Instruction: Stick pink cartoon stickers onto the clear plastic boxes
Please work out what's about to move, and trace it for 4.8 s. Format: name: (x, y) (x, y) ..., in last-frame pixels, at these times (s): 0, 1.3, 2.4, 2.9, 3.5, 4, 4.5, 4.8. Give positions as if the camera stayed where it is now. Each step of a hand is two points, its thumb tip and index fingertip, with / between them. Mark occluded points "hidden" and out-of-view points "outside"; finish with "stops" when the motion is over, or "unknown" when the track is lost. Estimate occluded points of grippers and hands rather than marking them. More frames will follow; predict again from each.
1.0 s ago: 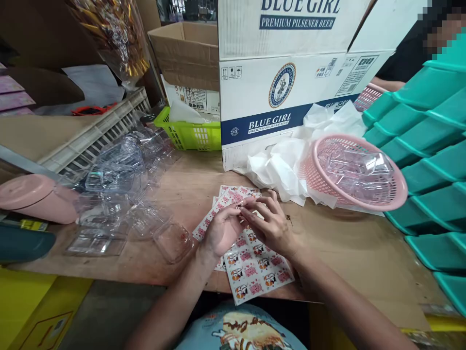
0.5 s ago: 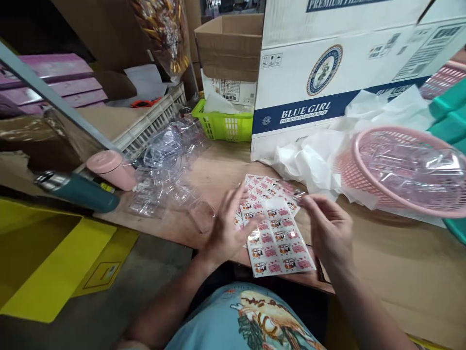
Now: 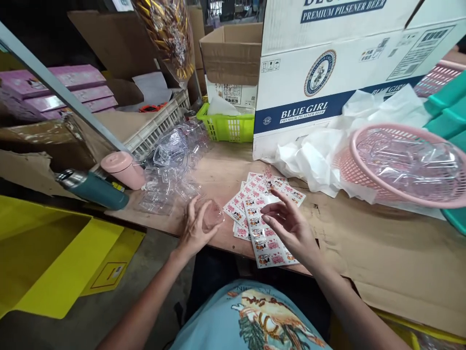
clear plastic box: (210, 215) (263, 200) (279, 200) (278, 201) (276, 199) (279, 200) (279, 199) (279, 203)
pink cartoon sticker: (269, 185) (282, 157) (279, 206) stops
left hand: (218, 223)/(213, 202) (274, 209)/(274, 203) (280, 210)/(278, 204) (278, 210)/(278, 201) (276, 212)/(275, 203) (275, 204)/(276, 203) (277, 201)/(279, 201) (265, 189)/(276, 192)
right hand: (266, 217)/(271, 190) (270, 194)/(276, 168) (307, 231)/(292, 217) (302, 228)/(287, 215) (297, 225)/(284, 212) (296, 221)/(283, 211) (296, 219)/(284, 212) (293, 217)/(284, 213)

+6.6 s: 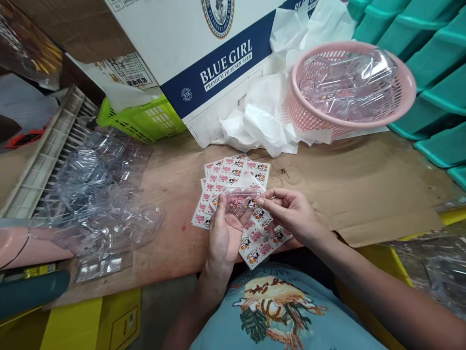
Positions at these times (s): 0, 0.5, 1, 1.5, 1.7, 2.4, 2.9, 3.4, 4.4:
clear plastic box: (240, 202) (241, 203) (241, 198) (291, 215) (295, 222) (287, 219) (284, 218) (282, 220) (259, 210)
pink cartoon sticker: (244, 202) (244, 201) (243, 198) (285, 220) (295, 226) (286, 225) (281, 225) (278, 227) (262, 211)
left hand: (225, 193)/(236, 186) (223, 194)/(236, 189) (234, 198)/(235, 198) (289, 221)/(291, 214) (293, 225)/(297, 217) (283, 254)/(291, 244) (278, 244)/(277, 236) (274, 235)/(275, 239) (261, 234)/(267, 222)
right hand: (256, 201)/(261, 205) (255, 201)/(259, 204) (264, 195)/(267, 191) (290, 222)/(291, 180) (311, 226)/(298, 191) (268, 244)/(294, 180) (267, 243)/(297, 187) (267, 239)/(296, 192) (268, 234)/(265, 223)

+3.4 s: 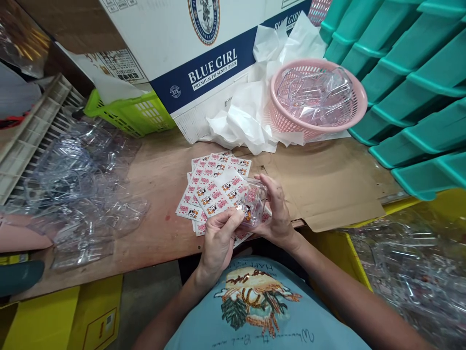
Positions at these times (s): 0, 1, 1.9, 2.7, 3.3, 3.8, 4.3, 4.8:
clear plastic box: (251, 202) (234, 195) (231, 193) (230, 191) (229, 190) (229, 190) (236, 196) (249, 205)
pink cartoon sticker: (248, 208) (236, 196) (235, 192) (232, 192) hidden hidden (231, 205) (246, 207)
left hand: (243, 214)/(245, 218) (235, 217)/(241, 206) (234, 214)/(239, 203) (235, 211)/(241, 206) (234, 210)/(240, 209) (231, 210)/(235, 208) (230, 217)/(236, 217) (246, 221)/(244, 234)
right hand: (240, 221)/(263, 178) (241, 216)/(236, 203) (240, 206)/(236, 198) (243, 196)/(237, 196) (237, 204)/(231, 204) (236, 219)/(226, 209) (236, 205)/(244, 170) (259, 188)/(246, 180)

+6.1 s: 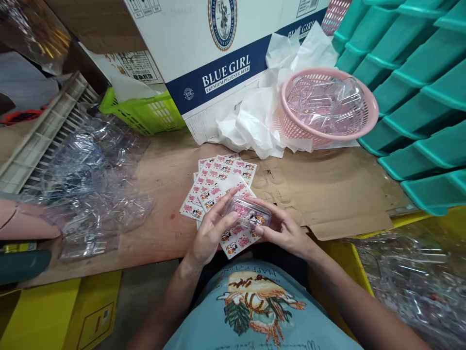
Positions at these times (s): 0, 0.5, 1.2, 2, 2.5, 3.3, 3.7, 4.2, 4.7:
clear plastic box: (250, 213) (244, 215) (244, 215) (238, 213) (232, 219) (236, 219) (234, 219) (237, 221) (239, 214)
pink cartoon sticker: (250, 216) (246, 216) (245, 218) (240, 213) hidden hidden hidden hidden (240, 216)
left hand: (236, 213)/(236, 189) (232, 224)/(236, 198) (229, 221)/(233, 197) (226, 219)/(229, 198) (222, 214)/(227, 201) (223, 213)/(229, 202) (221, 212)/(229, 201) (221, 212)/(231, 201) (233, 223)/(236, 198)
right hand: (257, 227)/(246, 200) (252, 225)/(245, 202) (252, 227)/(244, 203) (248, 222)/(239, 197) (233, 228)/(227, 225) (234, 226)/(235, 227) (239, 220)/(235, 226) (243, 231)/(232, 231) (243, 214)/(236, 195)

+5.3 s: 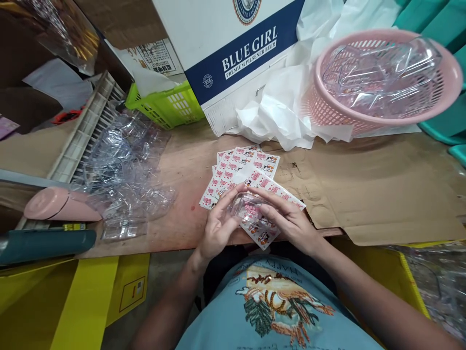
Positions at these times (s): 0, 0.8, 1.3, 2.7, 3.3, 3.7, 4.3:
left hand: (240, 213)/(243, 186) (240, 217)/(241, 193) (238, 224)/(240, 195) (243, 224)/(241, 190) (232, 208)/(240, 190) (232, 209)/(244, 189) (229, 204)/(234, 184)
right hand: (257, 210)/(246, 187) (255, 218)/(246, 196) (255, 215)/(246, 195) (257, 210)/(246, 192) (248, 220)/(242, 213) (252, 222)/(241, 227) (251, 217)/(245, 182)

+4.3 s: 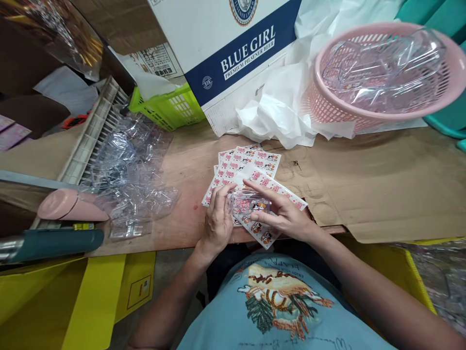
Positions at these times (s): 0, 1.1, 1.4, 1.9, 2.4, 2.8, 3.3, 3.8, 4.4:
pink cartoon sticker: (250, 206) (250, 208) (252, 209) (249, 207) (252, 208) (255, 209) (261, 208) (257, 207) (251, 211)
left hand: (230, 203)/(235, 184) (236, 212)/(232, 189) (237, 211)/(234, 185) (229, 200)/(239, 186) (231, 202)/(241, 189) (229, 203)/(239, 190) (232, 206)/(242, 193) (231, 205)/(239, 191) (225, 206)/(233, 191)
right hand: (251, 216)/(244, 181) (250, 218)/(249, 190) (252, 219)/(252, 190) (247, 215)/(245, 203) (252, 214)/(243, 220) (263, 205)/(257, 208) (268, 197)/(268, 205) (262, 197)/(262, 206) (250, 227)/(253, 177)

